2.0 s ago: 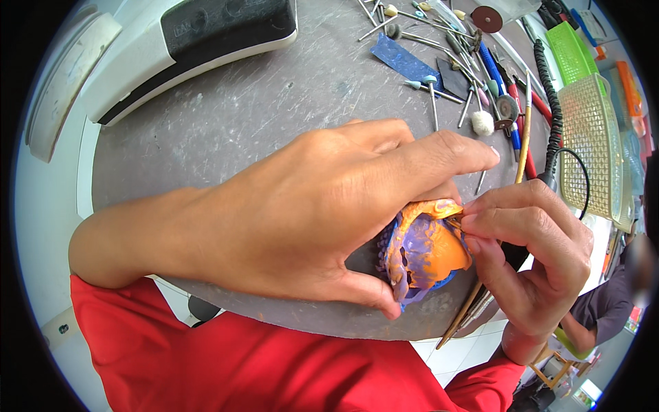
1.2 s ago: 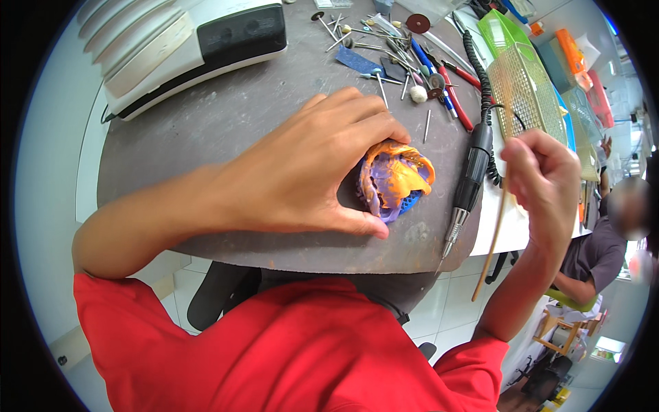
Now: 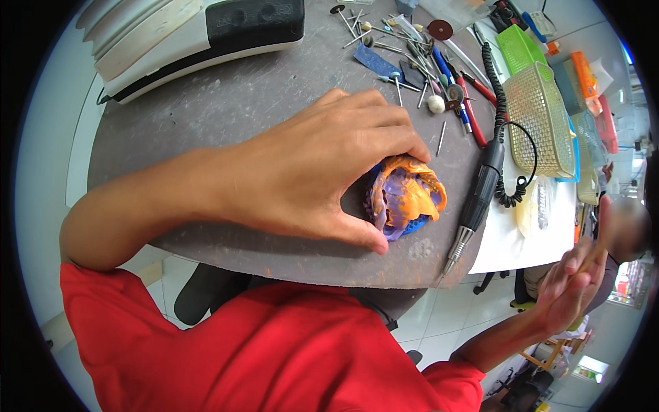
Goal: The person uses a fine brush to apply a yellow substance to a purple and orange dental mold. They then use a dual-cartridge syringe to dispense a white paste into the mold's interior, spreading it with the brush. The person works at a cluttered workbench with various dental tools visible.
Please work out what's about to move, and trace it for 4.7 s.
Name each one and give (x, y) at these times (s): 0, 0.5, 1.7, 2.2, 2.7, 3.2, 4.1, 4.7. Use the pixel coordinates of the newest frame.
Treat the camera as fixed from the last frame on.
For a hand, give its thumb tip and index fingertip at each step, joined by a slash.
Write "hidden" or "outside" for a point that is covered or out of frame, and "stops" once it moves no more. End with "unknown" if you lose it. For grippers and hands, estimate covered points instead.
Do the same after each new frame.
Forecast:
purple and orange dental impression mold: (406, 196) (405, 211) (406, 205) (399, 208) (386, 203) (397, 199) (406, 200) (406, 198)
fine brush with wooden handle: (591, 257) (574, 260) (501, 265) (508, 288) (566, 293) (568, 289) (502, 279) (505, 283)
left hand: (370, 241)/(421, 164) (363, 255)/(429, 173) (364, 250)/(427, 170) (351, 254)/(417, 167) (349, 264)/(416, 162) (351, 249)/(425, 163) (360, 243)/(436, 165) (361, 238)/(438, 159)
right hand: (595, 276)/(597, 227) (586, 327)/(579, 297) (527, 286)/(522, 280) (531, 307)/(522, 297) (562, 277)/(564, 269) (566, 277)/(565, 272) (493, 295)/(504, 281) (493, 294)/(504, 283)

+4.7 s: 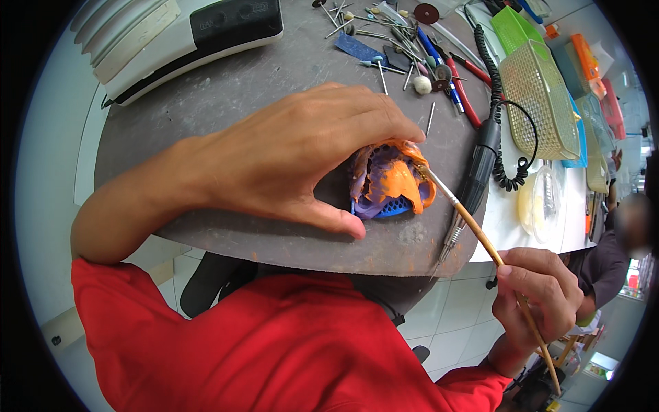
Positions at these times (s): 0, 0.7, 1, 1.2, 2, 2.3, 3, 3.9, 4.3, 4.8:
fine brush with wooden handle: (506, 270) (510, 245) (515, 241) (523, 257) (505, 248) (502, 250) (553, 211) (546, 192) (552, 203) (543, 197)
right hand: (493, 283)/(503, 270) (506, 262)/(507, 244) (514, 259)/(512, 243) (519, 273)/(520, 257) (514, 256)/(512, 245) (509, 264)/(509, 252) (571, 243)/(568, 209) (552, 200)/(554, 182) (560, 210)/(561, 193) (553, 205)/(554, 185)

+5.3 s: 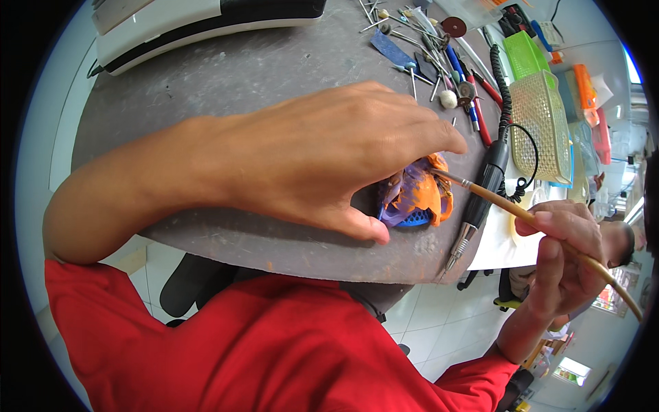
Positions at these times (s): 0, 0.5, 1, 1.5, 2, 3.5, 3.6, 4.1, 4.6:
fine brush with wooden handle: (542, 226) (541, 226) (545, 238) (541, 255) (557, 258) (511, 274) (511, 266) (507, 272) (524, 271)
left hand: (378, 215)/(452, 151) (378, 215)/(452, 148) (374, 218)/(466, 150) (372, 218)/(463, 150) (368, 219)/(462, 149) (358, 224)/(451, 145) (359, 224)/(452, 146) (358, 227)/(456, 147) (364, 223)/(461, 149)
right hand: (543, 235)/(545, 218) (541, 239)/(540, 218) (541, 241)/(539, 218) (532, 257)/(535, 239) (543, 253)/(547, 239) (507, 277)/(506, 264) (505, 269)/(504, 256) (508, 282)/(505, 272) (510, 270)/(513, 258)

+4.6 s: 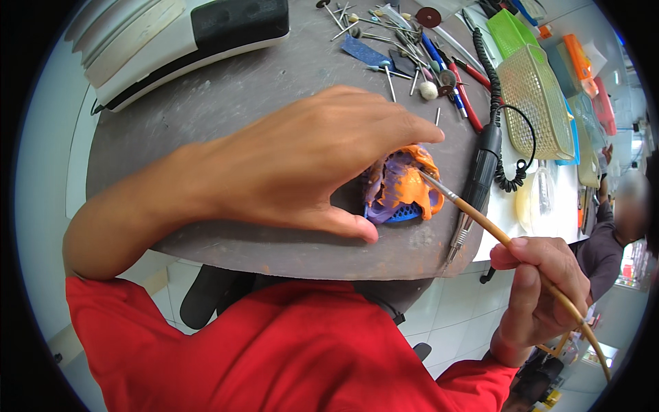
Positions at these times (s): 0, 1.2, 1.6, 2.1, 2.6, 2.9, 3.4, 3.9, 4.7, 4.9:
fine brush with wooden handle: (525, 255) (539, 224) (519, 257) (531, 254) (547, 210) (542, 227) (545, 230) (546, 202) (505, 265) (485, 290)
left hand: (358, 223)/(442, 137) (372, 213)/(431, 135) (378, 208)/(428, 124) (388, 219)/(426, 113) (367, 223)/(447, 115) (357, 227)/(440, 123) (351, 235)/(426, 130) (354, 230)/(441, 127) (348, 231)/(430, 132) (349, 232)/(435, 132)
right hand: (511, 256)/(512, 244) (530, 224)/(523, 204) (502, 244)/(502, 230) (521, 239)/(516, 221) (543, 206)/(533, 191) (544, 228)/(534, 211) (557, 241)/(548, 222) (552, 210)/(539, 193) (499, 272)/(499, 253) (479, 294)/(486, 274)

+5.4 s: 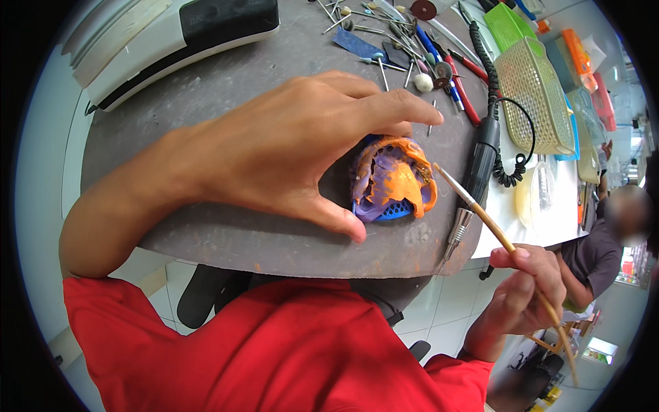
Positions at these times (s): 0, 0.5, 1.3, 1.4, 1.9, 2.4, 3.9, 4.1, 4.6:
fine brush with wooden handle: (517, 255) (529, 229) (539, 257) (527, 265) (530, 257) (536, 231) (510, 260) (492, 275) (509, 267)
right hand: (518, 268)/(519, 248) (535, 240)/(530, 219) (552, 283)/(549, 263) (523, 274)/(525, 255) (524, 259)/(524, 243) (525, 233)/(522, 216) (499, 272)/(498, 248) (483, 276)/(486, 255) (501, 261)/(504, 245)

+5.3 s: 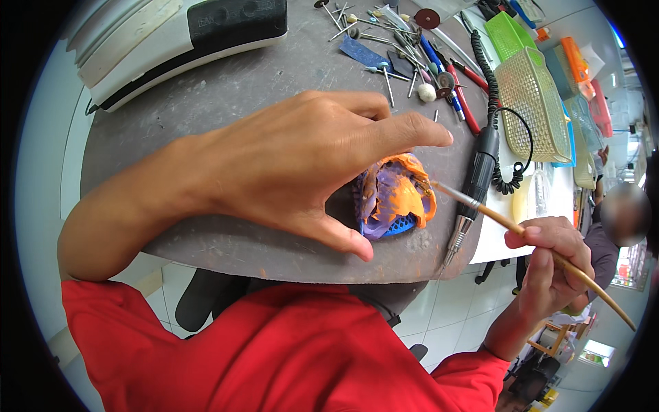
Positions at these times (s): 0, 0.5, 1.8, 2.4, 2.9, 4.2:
fine brush with wooden handle: (541, 242) (533, 204) (468, 288) (499, 281) (511, 256) (537, 261)
left hand: (345, 236)/(443, 138) (346, 236)/(444, 138) (337, 242)/(431, 141) (339, 239)/(435, 140) (341, 235)/(439, 139) (362, 236)/(461, 139)
right hand: (532, 241)/(528, 223) (540, 203)/(529, 195) (453, 293)/(462, 279) (486, 281)/(492, 264) (498, 253)/(499, 243) (521, 247)/(515, 235)

